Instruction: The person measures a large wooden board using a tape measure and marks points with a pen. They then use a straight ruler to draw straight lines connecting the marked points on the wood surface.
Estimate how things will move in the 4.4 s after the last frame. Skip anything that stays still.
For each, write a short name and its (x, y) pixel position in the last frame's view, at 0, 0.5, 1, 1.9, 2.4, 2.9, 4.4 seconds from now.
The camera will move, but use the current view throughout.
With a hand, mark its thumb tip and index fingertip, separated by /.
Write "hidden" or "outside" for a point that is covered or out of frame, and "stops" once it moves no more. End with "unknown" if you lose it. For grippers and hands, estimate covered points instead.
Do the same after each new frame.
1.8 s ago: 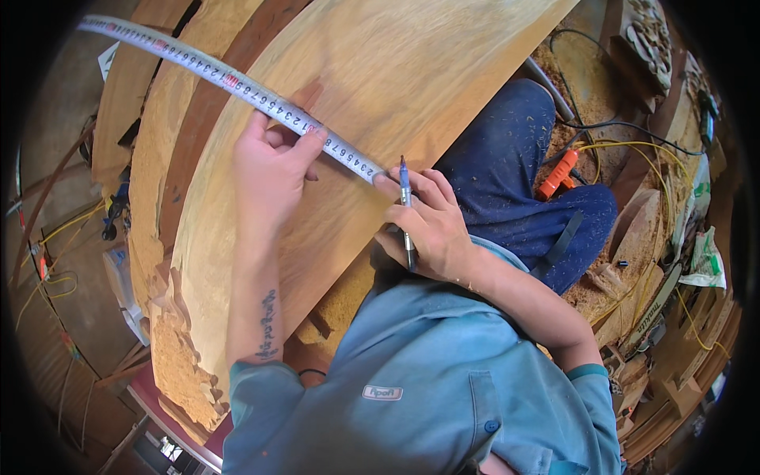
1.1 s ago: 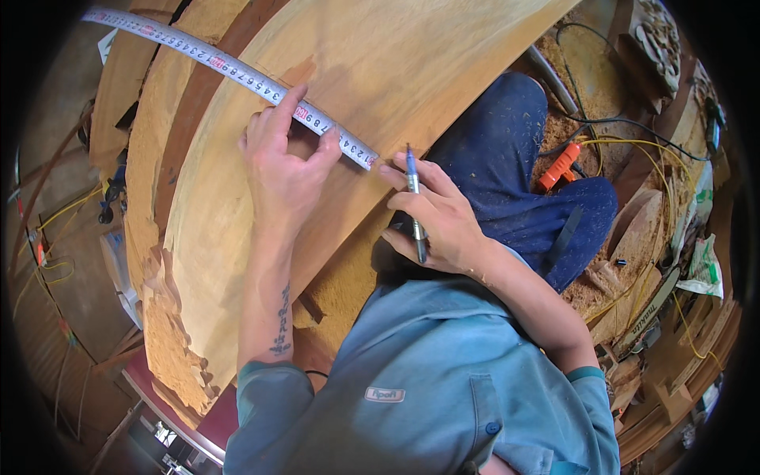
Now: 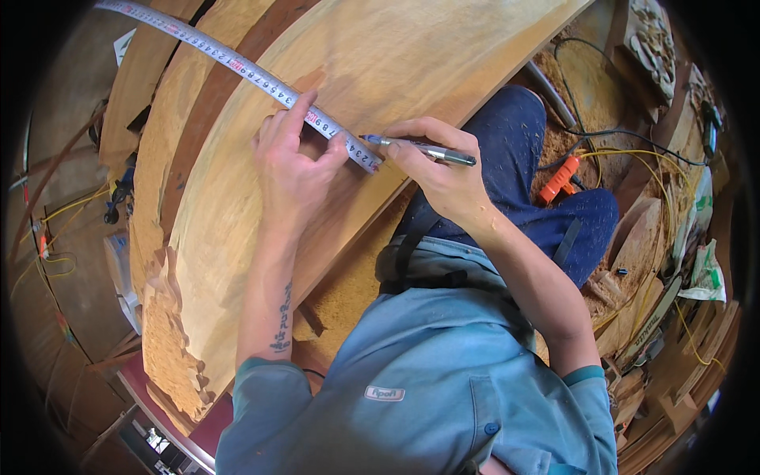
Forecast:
metal measuring tape strip: (241, 67) (239, 67) (244, 77) (240, 72) (240, 72) (238, 73) outside
blue-tipped marker pen: (418, 148) (412, 145) (418, 128) (408, 136) (410, 135) (409, 135) (586, 98)
left hand: (342, 138)/(315, 97) (342, 139)/(316, 97) (330, 134)/(308, 97) (329, 133)/(309, 97) (331, 134)/(309, 97) (330, 136)/(309, 98) outside
right hand: (394, 146)/(387, 136) (386, 144)/(381, 134) (387, 125)/(380, 124) (381, 136)/(373, 134) (381, 134)/(374, 130) (381, 136)/(373, 132) (558, 93)/(573, 67)

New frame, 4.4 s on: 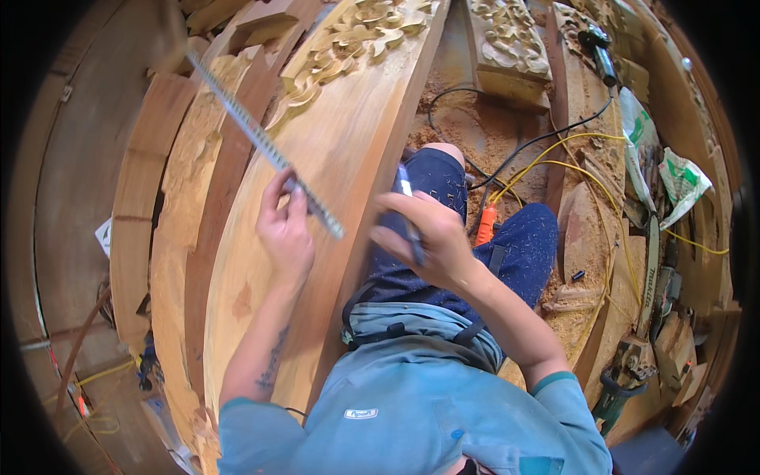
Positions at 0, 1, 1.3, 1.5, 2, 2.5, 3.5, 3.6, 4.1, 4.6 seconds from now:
metal measuring tape strip: (252, 128) (291, 32) (297, 39) (298, 53) (298, 45) (300, 44) (293, 45) (270, 73) (353, 192) (359, 209)
blue-tipped marker pen: (408, 214) (418, 76) (414, 75) (412, 74) (434, 79) (429, 81) (420, 77) (441, 86) (419, 78) (403, 78)
left hand: (293, 191)/(288, 173) (368, 55)/(341, 70) (375, 52)/(357, 52) (377, 68)/(370, 61) (376, 68)/(374, 65) (377, 68)/(375, 65) (370, 61)/(366, 60) (362, 62)/(357, 64) (384, 113)/(374, 99) (385, 90)/(380, 90)
right hand: (384, 230)/(384, 200) (404, 77)/(406, 74) (403, 77)/(404, 76) (404, 79)/(402, 76) (421, 67)/(423, 65) (421, 71)/(415, 71) (413, 67)/(410, 69) (432, 72)/(429, 74) (396, 73)/(410, 66) (394, 82)/(391, 70)

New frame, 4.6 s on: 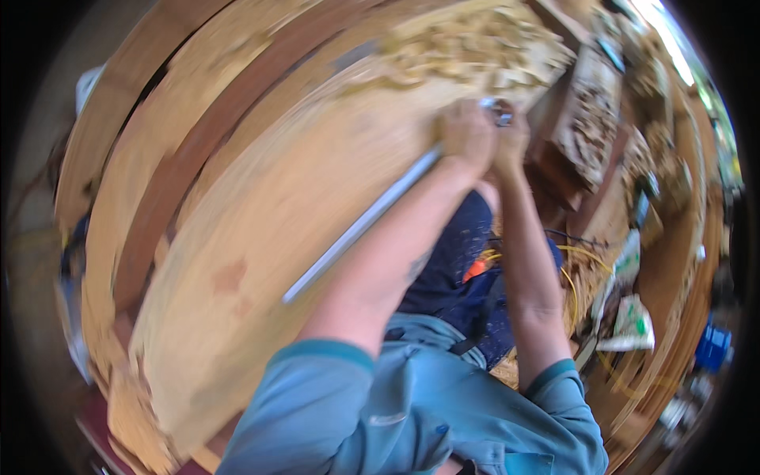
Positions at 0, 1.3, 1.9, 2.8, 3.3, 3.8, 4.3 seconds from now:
metal measuring tape strip: (382, 203) (410, 150) (385, 182) (390, 187) (390, 163) (385, 179) (380, 194)
blue-tipped marker pen: (503, 118) (484, 103) (492, 117) (506, 121) (507, 107) (514, 108) (508, 113)
left hand: (488, 122)/(482, 116) (316, 232)/(313, 214) (369, 284)/(355, 259) (344, 301)/(294, 285) (384, 296)/(345, 272) (375, 279)/(338, 258) (376, 291)/(338, 272)
right hand: (493, 114)/(498, 102) (455, 113)/(468, 91) (475, 114)/(488, 102) (485, 113)/(499, 104) (489, 104)/(501, 96) (492, 103)/(505, 94) (489, 109)/(503, 101)

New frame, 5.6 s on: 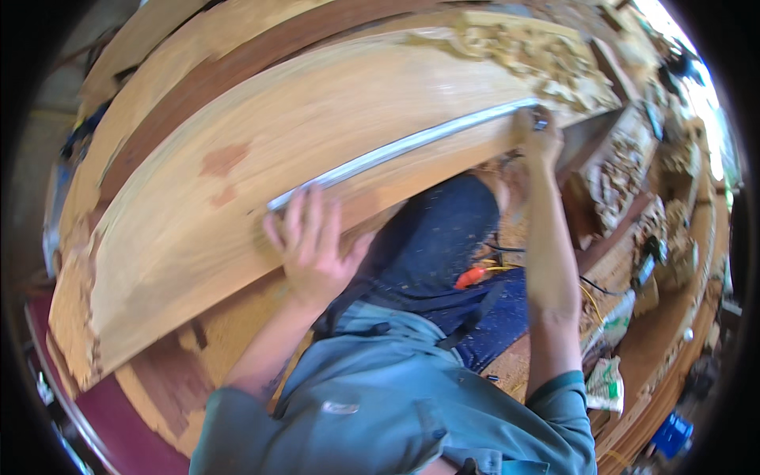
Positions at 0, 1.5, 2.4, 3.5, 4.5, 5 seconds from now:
blue-tipped marker pen: (539, 121) (495, 116) (349, 184) (500, 120) (554, 113) (447, 157)
left hand: (375, 235)/(342, 199) (448, 204)/(454, 156) (439, 187)/(451, 156) (436, 211)/(457, 159) (433, 216)/(450, 166) (439, 200)/(449, 157)
right hand: (520, 109)/(536, 107) (483, 112)/(473, 93) (334, 189)/(330, 177) (494, 114)/(486, 114) (549, 105)/(545, 103) (436, 155)/(434, 135)

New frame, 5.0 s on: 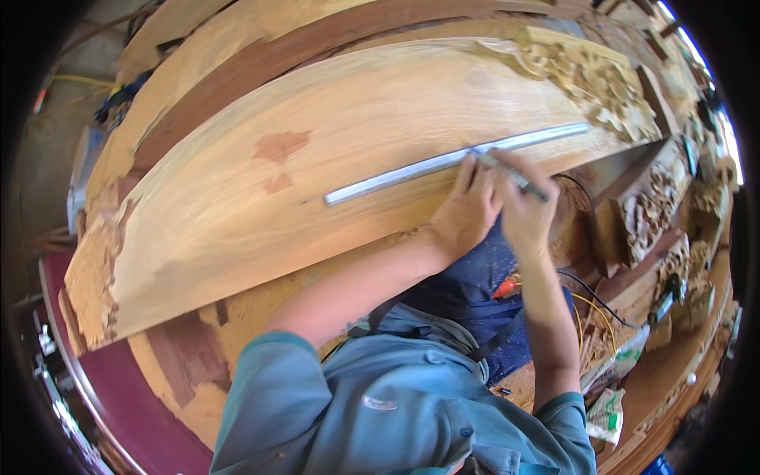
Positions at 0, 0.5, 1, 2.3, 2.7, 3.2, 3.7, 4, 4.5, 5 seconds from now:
metal measuring tape strip: (454, 158) (466, 148) (461, 145) (410, 170) (421, 169) (427, 169) (427, 170) (428, 169) (430, 165) (409, 175)
blue-tipped marker pen: (508, 173) (577, 140) (564, 142) (569, 151) (569, 155) (565, 157) (567, 158) (564, 157) (561, 153) (394, 213)
left hand: (489, 211)/(505, 171) (490, 227)/(504, 178) (461, 245)/(460, 184) (297, 225)/(296, 213) (294, 227)/(296, 213) (291, 228)/(293, 213) (293, 229)/(298, 214) (291, 228)/(297, 214) (287, 229)/(293, 213) (296, 229)/(304, 212)
right hand: (498, 169)/(498, 150) (554, 132)/(575, 122) (548, 133)/(565, 129) (548, 136)/(565, 133) (548, 140)/(565, 135) (545, 143)/(564, 136) (546, 144)/(564, 138) (545, 143)/(563, 136) (541, 141)/(562, 134) (386, 209)/(375, 187)

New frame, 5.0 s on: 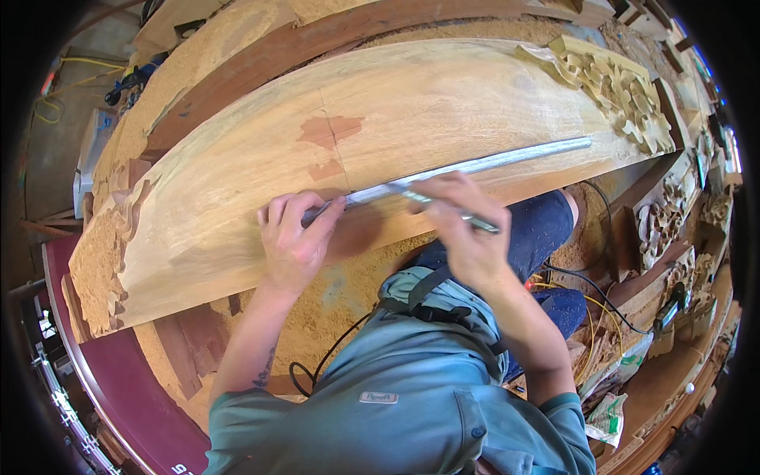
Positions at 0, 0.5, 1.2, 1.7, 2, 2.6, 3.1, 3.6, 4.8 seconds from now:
metal measuring tape strip: (451, 171) (453, 170) (460, 167) (164, 66) (208, 87) (206, 111) (247, 81) (244, 35) (257, 58)
blue-tipped marker pen: (444, 208) (406, 216) (549, 235) (600, 203) (443, 125) (424, 123) (442, 107) (409, 173) (401, 180)
left hand: (331, 218)/(343, 201) (331, 217)/(345, 200) (340, 214)/(327, 195) (169, 200)/(164, 198) (162, 187)/(158, 187) (176, 215)/(173, 216) (184, 199)/(185, 198) (181, 203)/(192, 196) (185, 200)/(198, 194)
right hand: (437, 203)/(425, 180) (394, 213)/(387, 196) (541, 223)/(545, 208) (578, 203)/(588, 192) (424, 146)/(432, 121) (407, 146)/(413, 112) (422, 128)/(428, 100) (384, 167)/(409, 155) (371, 171)/(402, 161)

